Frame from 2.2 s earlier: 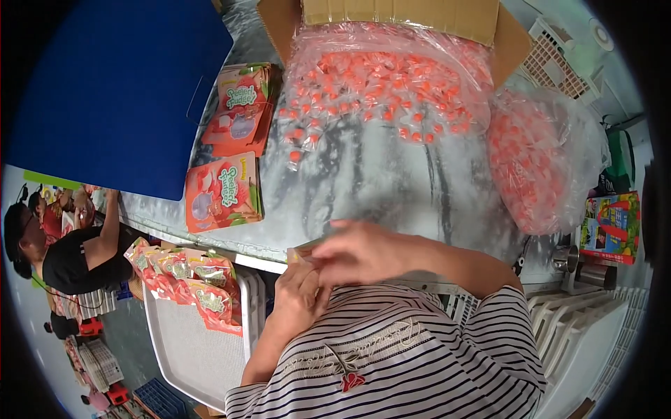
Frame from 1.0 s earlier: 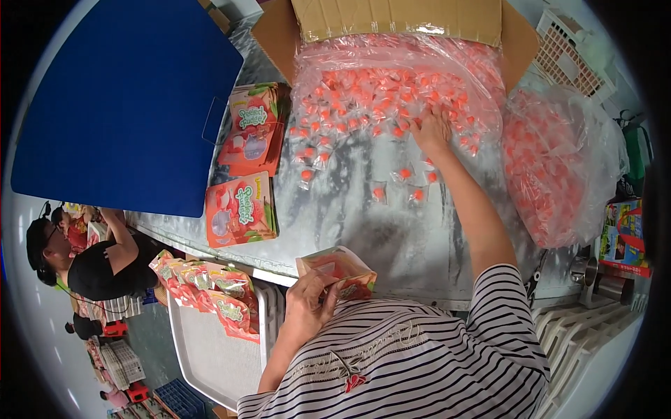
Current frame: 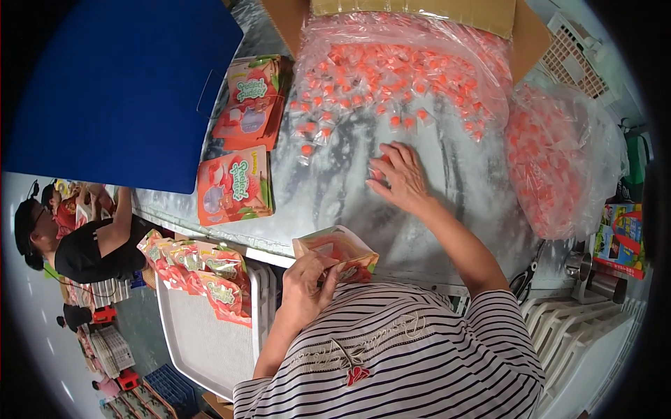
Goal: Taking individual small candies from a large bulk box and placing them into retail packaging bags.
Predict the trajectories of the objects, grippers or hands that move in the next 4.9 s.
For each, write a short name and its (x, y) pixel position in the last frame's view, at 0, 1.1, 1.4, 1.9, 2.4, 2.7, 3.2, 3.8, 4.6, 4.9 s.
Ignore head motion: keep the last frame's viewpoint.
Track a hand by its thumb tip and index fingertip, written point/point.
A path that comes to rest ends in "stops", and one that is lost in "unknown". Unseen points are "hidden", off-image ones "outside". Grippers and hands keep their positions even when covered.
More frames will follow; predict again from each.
pink Peeled Fudge pouch: (340, 256) (334, 252) (334, 257) (326, 272) (349, 270) (357, 262) (342, 282) (355, 244) (349, 251) (351, 254)
handful of wrapped red candies: (386, 176) (358, 225) (360, 231) hidden hidden hidden hidden hidden hidden hidden
left hand: (339, 266)/(335, 262) (342, 261)/(333, 264) (341, 271)/(339, 266) (347, 297)/(351, 289) (366, 304)/(369, 292) (368, 311)/(375, 298) (342, 309)/(337, 307) (335, 257)/(328, 220) (305, 243)/(325, 243) (305, 238)/(325, 233)
right hand: (373, 183)/(376, 161) (342, 232)/(330, 221) (355, 241)/(341, 228) (359, 276)/(356, 270) (392, 292)/(399, 281) (397, 309)/(402, 291) (394, 317)/(377, 226) (388, 209)/(381, 219) (377, 222)/(367, 222) (366, 227)/(358, 220)

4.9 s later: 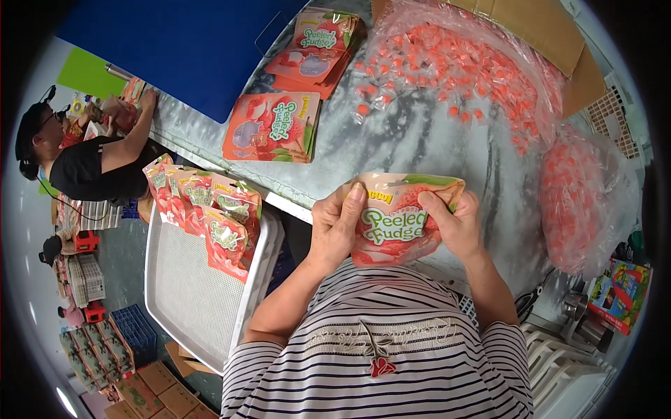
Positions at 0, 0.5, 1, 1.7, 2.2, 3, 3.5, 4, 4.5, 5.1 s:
pink Peeled Fudge pouch: (398, 220) (399, 231) (416, 224) (416, 251) (405, 227) (405, 225) (402, 224) (401, 222) stops
left hand: (358, 188)/(376, 191) (388, 218)/(388, 206) (392, 237)/(404, 210) (406, 255)/(426, 229) (367, 206)/(379, 211) (385, 203)/(392, 196) (394, 207)/(392, 190) (392, 202)/(392, 193) (365, 195)/(370, 198) (389, 205)/(393, 200)
right hand: (422, 195)/(412, 188) (427, 201)/(418, 193) (439, 231)/(440, 197) (429, 286)/(430, 263) (425, 221)/(438, 181) (421, 205)/(414, 197) (409, 209)/(404, 194) (408, 205)/(404, 195) (432, 190)/(427, 190) (413, 205)/(407, 195)

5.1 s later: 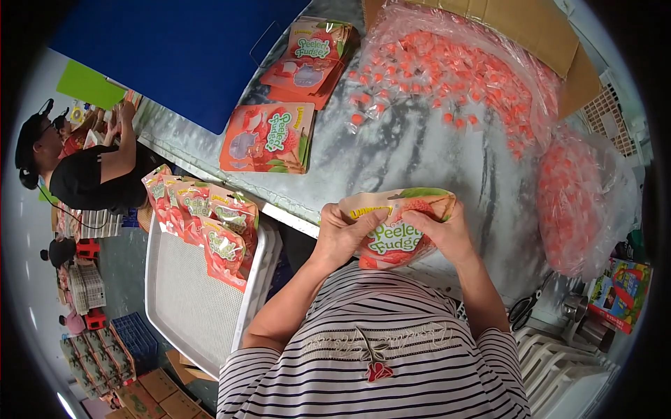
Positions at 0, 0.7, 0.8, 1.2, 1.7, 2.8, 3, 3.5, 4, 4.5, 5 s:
pink Peeled Fudge pouch: (397, 227) (395, 231) (394, 231) (394, 232) (417, 171) (324, 194) (318, 208) (272, 230) (227, 228) (233, 228) (232, 236)
pink Peeled Fudge pouch: (225, 252) (225, 252) (225, 252) (225, 252) (225, 252) (232, 239) (234, 242) (202, 247) (216, 239) (223, 240) (218, 241)
left hand: (382, 215)/(387, 210) (385, 222)/(386, 205) (386, 223)/(386, 205) (391, 219)/(392, 203) (354, 207)/(350, 190) (220, 252)/(211, 244) (211, 245)/(218, 251) (178, 258)/(186, 253) (190, 241)/(186, 235) (207, 247)/(211, 239) (197, 257)/(206, 249)
right hand: (406, 214)/(400, 204) (403, 218)/(398, 208) (401, 219)/(398, 208) (404, 219)/(401, 208) (470, 169)/(461, 154) (377, 187)/(375, 162) (367, 200)/(365, 177) (322, 192)/(303, 195) (251, 228)/(248, 228) (255, 232)/(260, 232) (304, 171)/(299, 150)

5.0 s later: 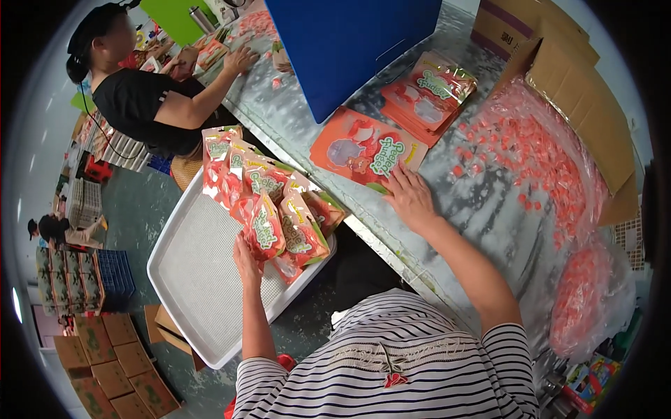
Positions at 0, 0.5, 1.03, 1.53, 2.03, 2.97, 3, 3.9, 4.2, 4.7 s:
pink Peeled Fudge pouch: (263, 227) (263, 243) stops
pink Peeled Fudge pouch: (367, 150) (367, 192) (412, 233) (439, 263) (440, 277) (450, 273) (450, 273) (422, 287) (421, 287) (417, 290)
left hand: (236, 236)/(245, 229) (344, 229)/(355, 225) (404, 253)/(412, 247) (428, 290)/(464, 269) (433, 301)/(451, 292) (444, 307)/(460, 297) (446, 302)/(460, 293) (424, 281)/(433, 267) (421, 279)/(431, 267) (416, 283)/(421, 272)
right hand: (386, 195)/(390, 174) (408, 233)/(410, 219) (450, 248)/(445, 253) (447, 279)/(454, 286) (451, 293)/(456, 290) (475, 279)/(476, 272) (473, 280)/(475, 273) (496, 189)/(510, 170) (485, 179)/(494, 160) (530, 216)/(532, 204)

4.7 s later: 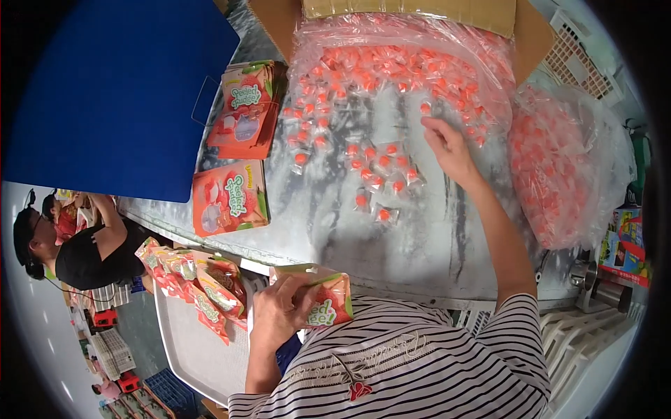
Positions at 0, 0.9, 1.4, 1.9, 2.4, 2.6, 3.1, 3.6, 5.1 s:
pink Peeled Fudge pouch: (318, 296) (325, 304) (329, 305) (330, 305) (351, 280) (352, 257) (341, 255) (355, 276) (322, 288)
handful of wrapped red candies: (394, 172) (387, 178) (416, 195) (433, 204) (449, 217) (425, 236) (358, 254) hidden hidden
handful of wrapped red candies: (363, 173) (363, 173) (363, 173) (363, 173) (363, 173) (363, 173) (363, 173) (363, 173) (358, 224)
left hand: (310, 291)/(308, 280) (321, 296)/(315, 286) (324, 295)/(317, 286) (326, 295)/(317, 287) (348, 279)/(341, 267) (366, 265)/(356, 257) (375, 271)/(366, 262) (372, 296)/(368, 283) (320, 289)/(307, 287)
right hand: (422, 137)/(419, 122) (387, 187)/(394, 155) (408, 204)/(410, 178) (427, 222)/(436, 173) (439, 205)/(440, 198) (428, 194)/(423, 188) (373, 216)/(365, 207) (364, 301)/(367, 279) (359, 233)/(351, 209)

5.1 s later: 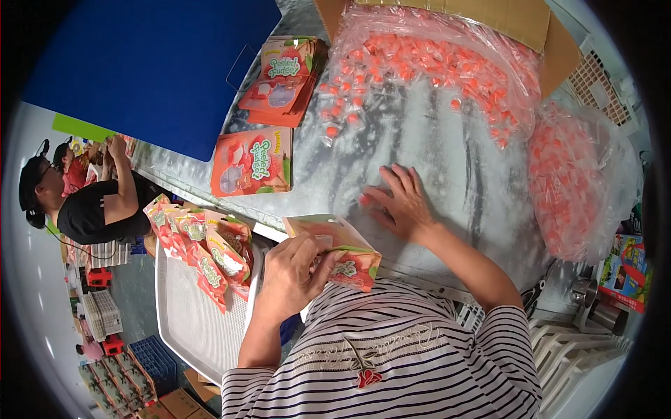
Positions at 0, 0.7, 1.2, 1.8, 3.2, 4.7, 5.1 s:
pink Peeled Fudge pouch: (339, 253) (345, 254) (356, 251) (352, 250) (338, 249) (318, 243) (317, 240)
handful of wrapped red candies: (377, 201) (370, 197) (413, 165) (410, 169) (345, 233) hidden hidden
handful of wrapped red candies: hidden (338, 122) (338, 122) (338, 122) (338, 122) (339, 113) (343, 135)
left hand: (337, 255)/(324, 250) (343, 259)/(332, 254) (355, 252)/(344, 246) (352, 252)/(340, 248) (339, 260)/(329, 252) (316, 257)/(303, 256) (318, 253)/(302, 256)
right hand: (376, 212)/(372, 187) (364, 204)/(367, 192) (398, 164)/(403, 169) (400, 166)/(410, 162) (372, 162)/(357, 169) (327, 134)/(334, 101) (333, 148)/(335, 130)

